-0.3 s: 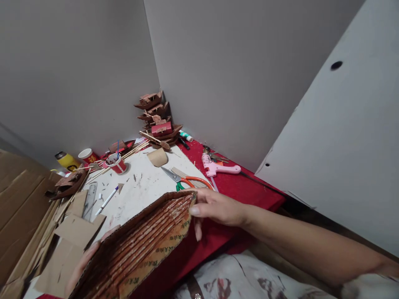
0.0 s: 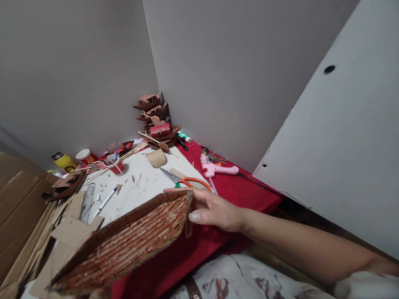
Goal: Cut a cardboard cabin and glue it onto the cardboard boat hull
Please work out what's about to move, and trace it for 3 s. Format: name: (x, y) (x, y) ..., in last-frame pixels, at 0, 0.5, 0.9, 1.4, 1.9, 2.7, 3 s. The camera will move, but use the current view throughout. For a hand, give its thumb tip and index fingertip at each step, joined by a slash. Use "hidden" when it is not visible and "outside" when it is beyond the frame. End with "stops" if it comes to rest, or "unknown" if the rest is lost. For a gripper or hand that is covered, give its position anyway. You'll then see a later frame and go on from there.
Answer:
brown cardboard boat hull: (125, 244) (129, 222) (133, 221) (141, 215) (146, 224) (136, 208) (134, 202)
left hand: (104, 273)/(90, 237) (95, 231)/(99, 212) (103, 232)/(102, 213) (88, 230)/(102, 205) (100, 238)/(111, 214) (100, 220)/(109, 205) (109, 212)/(110, 206)
right hand: (191, 219)/(167, 202) (172, 208)/(170, 216) (176, 212)/(173, 220) (176, 199)/(160, 190) (180, 207)/(163, 194) (169, 192)/(161, 190) (161, 182)/(160, 188)

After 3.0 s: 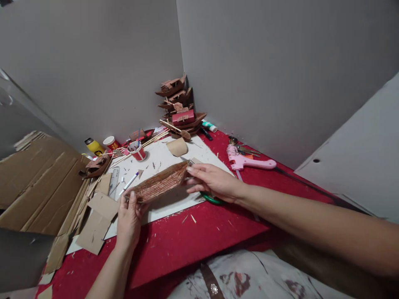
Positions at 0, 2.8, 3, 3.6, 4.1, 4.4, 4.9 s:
brown cardboard boat hull: (157, 184) (169, 199) stops
curved tan cardboard cabin piece: (177, 147) (175, 148) (170, 147) (158, 176) (145, 182) (147, 178) (151, 177)
scissors with green and orange handles: (208, 193) (208, 193) (208, 193) (208, 193) (202, 175) (200, 176) (230, 160)
long flat cardboard offcut: (95, 224) hidden (97, 201) (95, 220) stops
right hand: (183, 168)/(181, 174) (179, 150)/(180, 141) (172, 146)/(175, 142) (167, 190)/(168, 185) (214, 186)/(211, 177) (215, 188)/(207, 174) (217, 176)/(222, 175)

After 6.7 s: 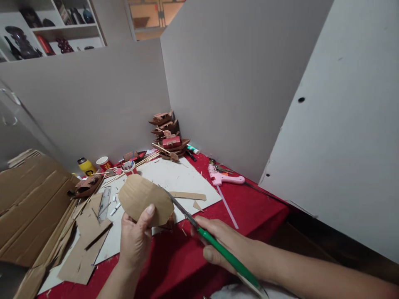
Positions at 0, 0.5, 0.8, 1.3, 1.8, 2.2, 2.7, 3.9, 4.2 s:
curved tan cardboard cabin piece: (146, 200) (148, 202) (150, 203) (149, 206) (155, 209) (158, 210) (156, 213) (172, 219) (170, 217)
scissors with green and orange handles: (203, 231) (203, 233) (204, 234) (205, 236) (208, 235) (208, 233) (211, 238) (213, 230) (214, 232)
left hand: (151, 203)/(140, 188) (155, 205)/(148, 190) (156, 205)/(149, 190) (151, 202)/(146, 190) (159, 206)/(155, 195) (163, 207)/(158, 196) (155, 205)/(154, 195) (172, 212)/(171, 205) (172, 213)/(173, 207)
right hand: (203, 255)/(197, 241) (202, 254)/(201, 244) (202, 252)/(205, 247) (201, 253)/(211, 250) (203, 252)/(209, 249) (204, 252)/(214, 248) (206, 254)/(215, 252) (208, 243)/(216, 247) (213, 250)/(215, 246)

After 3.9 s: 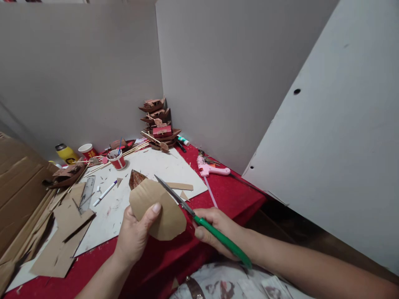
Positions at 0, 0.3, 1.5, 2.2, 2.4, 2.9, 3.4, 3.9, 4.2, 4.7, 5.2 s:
curved tan cardboard cabin piece: (158, 210) (156, 209) (158, 213) (172, 202) (170, 180) (129, 191) (133, 192) (135, 193) stops
scissors with green and orange handles: (199, 220) (200, 222) (207, 221) (223, 175) (227, 165) (199, 210) (195, 225) (192, 226) (190, 226) (191, 227) (194, 224)
left hand: (158, 203)/(158, 196) (158, 205)/(160, 198) (164, 210)/(163, 206) (136, 195)/(153, 194) (152, 205)/(168, 197) (128, 192)/(130, 183) (134, 192)/(132, 184) (135, 192)/(134, 182) (134, 192)/(132, 182) (135, 194)/(135, 183) (139, 193)/(135, 183)
right hand: (194, 233)/(200, 236) (198, 240)/(199, 235) (201, 236)/(210, 234) (194, 185)/(195, 187) (194, 175)/(198, 177) (196, 225)/(191, 220) (193, 244)/(189, 232) (188, 244)/(186, 233) (190, 245)/(186, 237) (186, 241)/(187, 241) (188, 239)/(194, 237)

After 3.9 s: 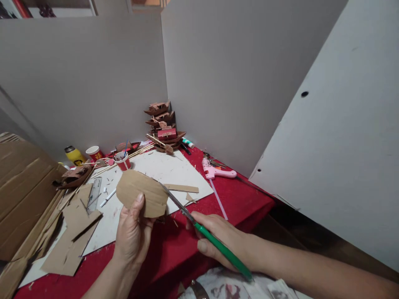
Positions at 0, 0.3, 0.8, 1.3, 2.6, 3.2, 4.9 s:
curved tan cardboard cabin piece: (142, 194) (142, 194) (143, 195) (144, 194) (156, 198) (114, 185) hidden
scissors with green and orange handles: (199, 228) (198, 228) (198, 229) (201, 225) (206, 223) (186, 171) (172, 166)
narrow cardboard strip: (181, 188) (181, 188) (181, 188) (181, 188) (181, 188) (181, 188) (289, 252)
left hand: (142, 192)/(141, 183) (142, 193)/(139, 183) (143, 194)/(142, 184) (147, 194)/(143, 183) (159, 201)/(154, 186) (119, 186)/(111, 184) unknown
right hand: (196, 245)/(193, 235) (198, 246)/(193, 239) (193, 243)/(194, 243) (196, 241)/(201, 239) (203, 244)/(210, 239) (190, 179)/(196, 176) (259, 258)/(256, 261)

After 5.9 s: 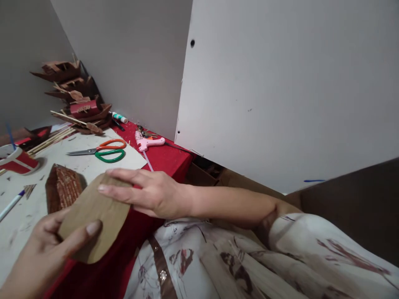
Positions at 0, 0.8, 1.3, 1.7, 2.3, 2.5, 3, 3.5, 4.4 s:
brown cardboard boat hull: (64, 189) (81, 214) (100, 200) (107, 200) stops
curved tan cardboard cabin piece: (97, 218) (97, 161) (80, 174) (75, 185) (88, 195) (85, 200) (82, 200) (80, 191) (83, 194)
right hand: (130, 194)/(107, 188) (92, 171)/(92, 167) (71, 183)/(76, 181) (91, 184)/(90, 186) (97, 188)/(93, 188) (96, 187)/(92, 188) (96, 186)/(93, 188) (94, 199)/(82, 181) (86, 205)/(76, 190)

